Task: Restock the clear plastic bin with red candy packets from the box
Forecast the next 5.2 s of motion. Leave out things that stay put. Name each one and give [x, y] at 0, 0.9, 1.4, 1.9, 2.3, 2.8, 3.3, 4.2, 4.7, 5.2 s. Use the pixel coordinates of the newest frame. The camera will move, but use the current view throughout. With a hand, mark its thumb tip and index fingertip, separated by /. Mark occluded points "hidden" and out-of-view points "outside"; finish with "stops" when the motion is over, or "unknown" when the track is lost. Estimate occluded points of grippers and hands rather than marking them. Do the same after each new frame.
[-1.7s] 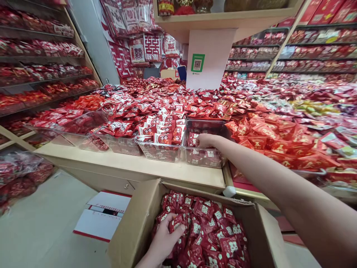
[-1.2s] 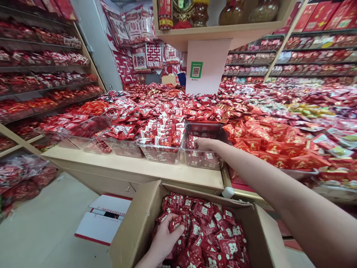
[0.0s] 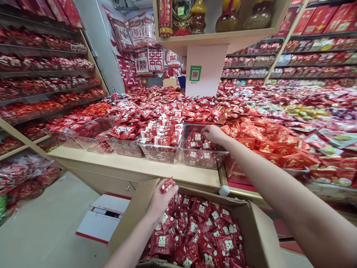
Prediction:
red candy packet: [168, 185] [196, 204] [199, 138] [190, 142] [193, 142] [193, 142] [193, 142] [193, 142] hidden hidden
red candy packet: hidden [178, 201] [166, 186] [163, 212] [166, 207] [189, 206] [202, 193] [207, 144] hidden hidden
left hand: [178, 189]/[176, 186] [191, 202]/[183, 200] [176, 189]/[173, 185] [170, 212]/[169, 211] [172, 206]/[174, 204] [187, 208]/[189, 197] [196, 197]/[197, 192] [185, 212]/[186, 211] [189, 238]/[191, 230] outside/[196, 243]
right hand: [204, 137]/[201, 138] [201, 208]/[200, 196] [199, 144]/[200, 137] [194, 152]/[193, 150] [198, 148]/[198, 147] [187, 212]/[187, 212] [210, 191]/[210, 195] [209, 145]/[209, 143] unknown

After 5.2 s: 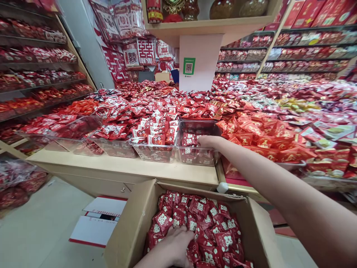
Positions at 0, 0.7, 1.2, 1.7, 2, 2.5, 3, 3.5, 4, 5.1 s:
red candy packet: hidden hidden hidden hidden [198, 213] [201, 205] [202, 140] hidden hidden hidden
red candy packet: hidden hidden hidden hidden hidden [195, 235] [180, 225] hidden hidden [200, 210]
left hand: outside/[195, 243] outside/[192, 254] [186, 233]/[185, 220] [193, 223]/[196, 216] [197, 219]/[196, 232] [196, 204]/[200, 215] [182, 199]/[187, 196] [183, 216]/[188, 216] [182, 216]/[188, 216] [206, 221]/[206, 201]
right hand: [201, 152]/[200, 149] [207, 263]/[198, 232] [206, 227]/[209, 224] [199, 211]/[199, 215] [197, 220]/[197, 218] [211, 204]/[209, 205] [207, 139]/[208, 143] [205, 129]/[206, 127] [199, 125]/[202, 126] [203, 219]/[201, 214]

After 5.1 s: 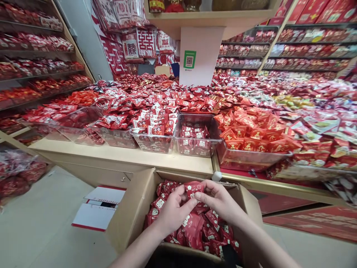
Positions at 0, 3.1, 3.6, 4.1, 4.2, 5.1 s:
left hand: [198, 200]/[199, 184] [176, 199]/[177, 198] [174, 198]/[177, 198] [168, 185]/[170, 188] [171, 184]/[168, 181] [174, 185]/[175, 184]
right hand: [196, 198]/[194, 195] [198, 130]/[196, 132] [201, 130]/[200, 130] [198, 130]/[198, 129] [188, 140]/[189, 140] [202, 154]/[198, 156]

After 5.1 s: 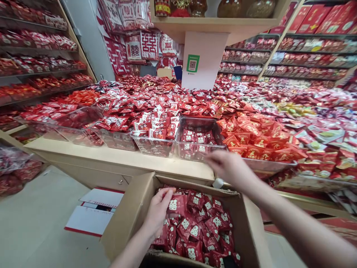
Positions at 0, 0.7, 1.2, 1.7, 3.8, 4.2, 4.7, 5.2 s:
red candy packet: [176, 205] [174, 214] [178, 203] [182, 189] hidden hidden hidden hidden
left hand: [175, 191]/[176, 190] [173, 199]/[173, 203] [175, 199]/[173, 193] [180, 181]/[179, 178] unknown
right hand: [206, 161]/[201, 162] [205, 139]/[205, 140] [204, 137]/[201, 137] [191, 176]/[186, 167] [191, 130]/[191, 130] [190, 133]/[182, 129] [188, 129]/[194, 125] [186, 133]/[185, 131]

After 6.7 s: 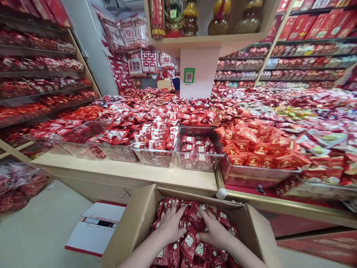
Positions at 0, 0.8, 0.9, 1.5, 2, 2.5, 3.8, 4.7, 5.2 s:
red candy packet: hidden [204, 215] [206, 215] [212, 225] [207, 234] [207, 144] hidden hidden hidden
left hand: [184, 231]/[186, 207] [189, 202]/[196, 203] [197, 210]/[203, 202] [204, 218]/[204, 234] [198, 231]/[191, 248] [175, 221]/[180, 228] [172, 223]/[176, 231] [170, 221]/[175, 229] [170, 221]/[174, 230]
right hand: [201, 241]/[197, 210] [210, 206]/[210, 216] [215, 204]/[217, 216] [222, 208]/[226, 223] [211, 246]/[205, 224] [205, 146]/[211, 142] [201, 145]/[206, 145] [211, 148]/[211, 146] [217, 153]/[215, 153]

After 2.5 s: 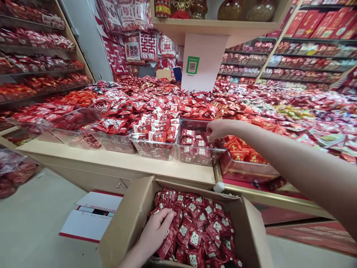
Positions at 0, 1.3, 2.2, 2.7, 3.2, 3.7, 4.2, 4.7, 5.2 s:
red candy packet: hidden hidden hidden hidden [161, 231] [201, 213] [205, 215] [205, 215] [198, 202]
left hand: [173, 213]/[178, 219] [169, 214]/[173, 221] [167, 212]/[172, 220] [167, 212]/[171, 221] [164, 208]/[167, 211] [198, 198]/[196, 201] [210, 215]/[201, 192] [206, 225]/[197, 194] [198, 204]/[196, 189]
right hand: [206, 140]/[212, 136] [200, 140]/[206, 140] [210, 143]/[211, 141] [216, 148]/[214, 147] unknown

